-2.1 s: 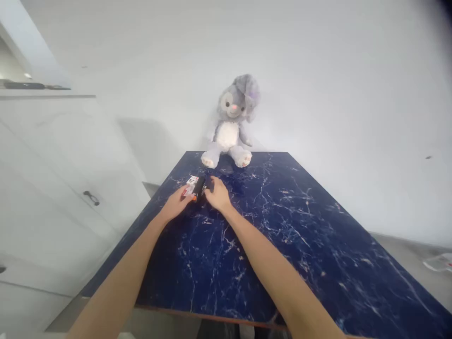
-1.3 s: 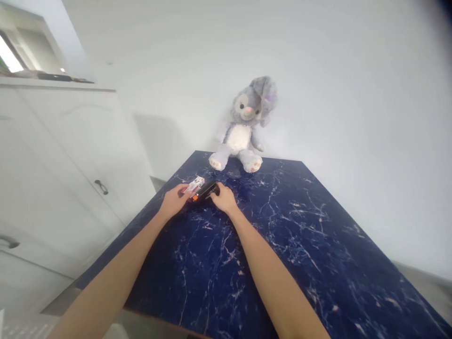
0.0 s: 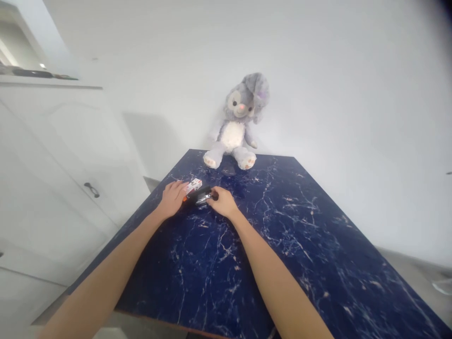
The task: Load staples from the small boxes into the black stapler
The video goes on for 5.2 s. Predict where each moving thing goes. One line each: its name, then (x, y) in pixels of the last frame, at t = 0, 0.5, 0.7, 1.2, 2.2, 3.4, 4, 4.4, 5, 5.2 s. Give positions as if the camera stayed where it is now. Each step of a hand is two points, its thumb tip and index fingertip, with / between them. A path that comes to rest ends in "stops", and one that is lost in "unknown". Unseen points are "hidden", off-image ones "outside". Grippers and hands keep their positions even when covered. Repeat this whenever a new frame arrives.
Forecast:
black stapler: (199, 197) (201, 198) (202, 200) (202, 198) (214, 197) stops
red and white staple box: (191, 187) (191, 187) (191, 187) (191, 187) (184, 194) (169, 192) (187, 184) (205, 192) (214, 204) (215, 205)
left hand: (184, 188)/(189, 184) (187, 190)/(188, 183) (188, 190)/(192, 190) (192, 202)/(190, 198) (179, 187)/(183, 184) (168, 188)/(169, 184) (184, 185)/(182, 177) (193, 193)/(196, 184) (201, 203)/(203, 195) (203, 203)/(204, 196)
right hand: (210, 199)/(210, 194) (215, 197)/(211, 191) (215, 202)/(213, 198) (217, 201)/(217, 200) (227, 199)/(220, 194) (218, 208)/(216, 202) (218, 200)/(216, 197) (222, 197)/(221, 193) (222, 198)/(221, 197) (221, 198)/(222, 197)

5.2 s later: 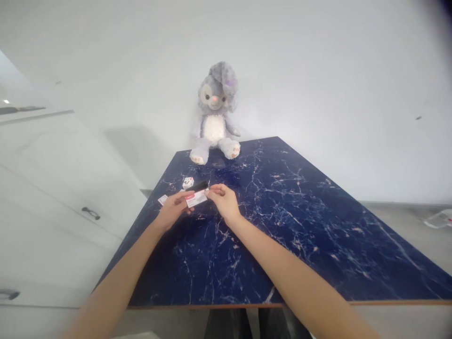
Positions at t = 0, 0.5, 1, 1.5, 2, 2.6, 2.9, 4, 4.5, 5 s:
black stapler: (200, 186) (200, 186) (200, 186) (200, 186) (200, 186) (200, 186) (200, 186) (193, 194) (188, 188) (191, 186)
red and white staple box: (196, 198) (196, 198) (202, 194) (204, 196) (198, 199) (187, 199) (172, 195) (157, 212) stops
red-edged staple box with barcode: (162, 200) (162, 200) (162, 200) (162, 200) (162, 200) (162, 200) (162, 200) (162, 200) (166, 203) (169, 206)
left hand: (192, 200)/(194, 193) (187, 198)/(193, 194) (195, 201)/(195, 194) (202, 205)/(202, 193) (197, 201)/(198, 193) (188, 194)/(191, 195) (171, 190)/(172, 191) (194, 205)/(189, 197) (182, 198)/(178, 188) (178, 202)/(180, 193)
right hand: (208, 191)/(209, 190) (208, 191)/(212, 189) (213, 188)/(213, 189) (214, 190)/(211, 191) (207, 193)/(205, 192) (191, 218)/(191, 192) (204, 204)/(205, 185) (201, 202)/(206, 180) (204, 203)/(202, 183) (203, 204)/(198, 191)

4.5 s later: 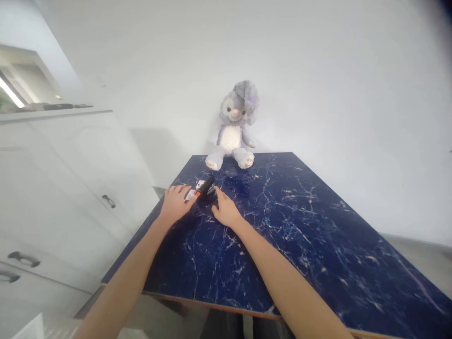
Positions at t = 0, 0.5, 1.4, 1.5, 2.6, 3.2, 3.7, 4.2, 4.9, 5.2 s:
black stapler: (205, 189) (207, 188) (207, 188) (207, 188) (207, 188) (207, 188) (214, 189) (246, 214) (241, 209) (243, 209)
red and white staple box: (172, 208) (172, 208) (201, 210) (200, 210) (215, 197) (217, 195) (254, 235) stops
red-edged staple box with barcode: (182, 201) (184, 204) (189, 199) (187, 200) (190, 197) (212, 211) (226, 243) stops
left hand: (196, 199)/(193, 189) (193, 201)/(195, 194) (189, 203)/(192, 200) (190, 202)/(192, 198) (191, 202)/(188, 192) (206, 216)/(211, 198) (214, 193)/(215, 187) (234, 209)/(238, 202) (226, 201)/(229, 195) (233, 210)/(230, 206)
right hand: (215, 207)/(216, 188) (214, 208)/(211, 194) (211, 212)/(210, 209) (210, 212)/(209, 210) (219, 207)/(217, 201) (226, 204)/(222, 195) (240, 196)/(234, 187) (258, 210)/(255, 209) (248, 217)/(255, 215) (250, 218)/(257, 216)

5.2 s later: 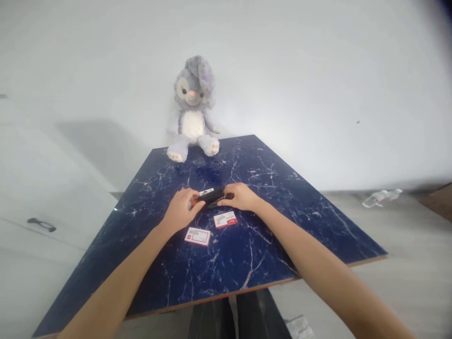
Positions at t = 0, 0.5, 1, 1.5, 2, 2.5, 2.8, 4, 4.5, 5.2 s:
black stapler: (210, 198) (210, 196) (209, 197) (210, 201) (210, 197) (209, 198) (200, 194) (209, 197) (205, 199) (202, 196)
red and white staple box: (225, 219) (225, 219) (225, 219) (225, 219) (225, 219) (225, 219) (225, 219) (225, 219) (220, 219) (218, 202)
left hand: (202, 201)/(199, 196) (202, 208)/(195, 203) (199, 204)/(193, 199) (197, 208)/(195, 201) (197, 208)/(196, 201) (199, 208)/(196, 202) (190, 205)/(187, 200) (189, 199)/(193, 193) (196, 209)/(196, 197) (205, 217)/(217, 205)
right hand: (219, 204)/(226, 200) (223, 202)/(225, 199) (223, 201)/(225, 198) (221, 206)/(224, 201) (222, 203)/(226, 200) (221, 202)/(224, 200) (245, 183)/(246, 186) (228, 194)/(229, 194) (219, 226)/(210, 211) (218, 190)/(214, 188)

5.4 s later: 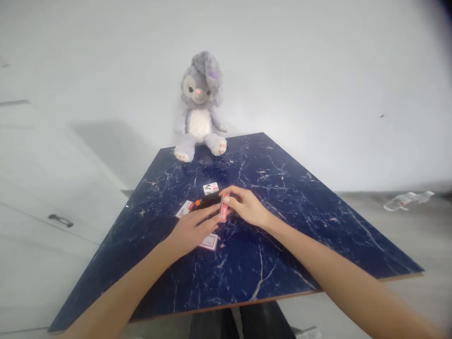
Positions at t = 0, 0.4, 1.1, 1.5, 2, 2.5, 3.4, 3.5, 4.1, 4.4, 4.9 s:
red and white staple box: (225, 209) (216, 216) (218, 208) (210, 211) (203, 206) (203, 207) (207, 199) (206, 200) (211, 204) (215, 207) (215, 206)
left hand: (214, 226)/(225, 215) (207, 225)/(220, 209) (204, 211)/(208, 206) (199, 208)/(200, 198) (194, 204)/(197, 202) (193, 204)/(196, 201) (196, 203)/(197, 200) (194, 202)/(197, 201) (207, 213)/(206, 205) (210, 216)/(208, 209) (211, 216)/(209, 206)
right hand: (223, 202)/(221, 200) (220, 206)/(222, 209) (221, 213)/(218, 193) (219, 221)/(216, 203) (222, 216)/(217, 198) (228, 209)/(224, 210) (228, 196)/(227, 195) (226, 198)/(225, 197) (225, 204)/(225, 201) (224, 202)/(225, 202) (226, 198)/(221, 198)

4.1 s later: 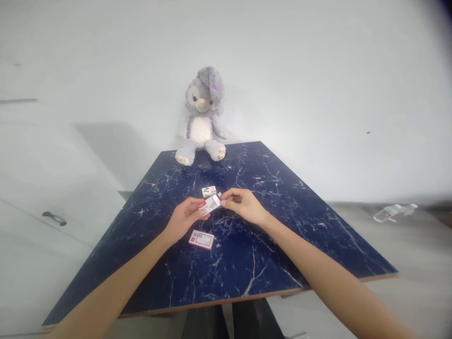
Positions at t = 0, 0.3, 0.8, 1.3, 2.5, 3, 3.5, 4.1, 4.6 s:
red and white staple box: (209, 204) (213, 207) (213, 207) (212, 207) (211, 216) (215, 220) (220, 223) (224, 231) (223, 232)
strip of metal staples: hidden hidden hidden hidden (231, 187) (241, 182) (233, 194) (231, 195) (231, 201)
left hand: (206, 212)/(204, 205) (208, 216)/(206, 209) (209, 215)/(207, 206) (210, 216)/(205, 204) (211, 226)/(211, 208) (205, 219)/(209, 208) (213, 227)/(216, 221) (213, 230)/(221, 227) (198, 206)/(200, 201)
right hand: (222, 204)/(222, 201) (222, 203)/(222, 202) (223, 199)/(219, 199) (220, 206)/(215, 200) (232, 189)/(234, 189) (241, 184)/(238, 184) (235, 193)/(233, 195) (234, 199)/(231, 196) (234, 204)/(231, 200)

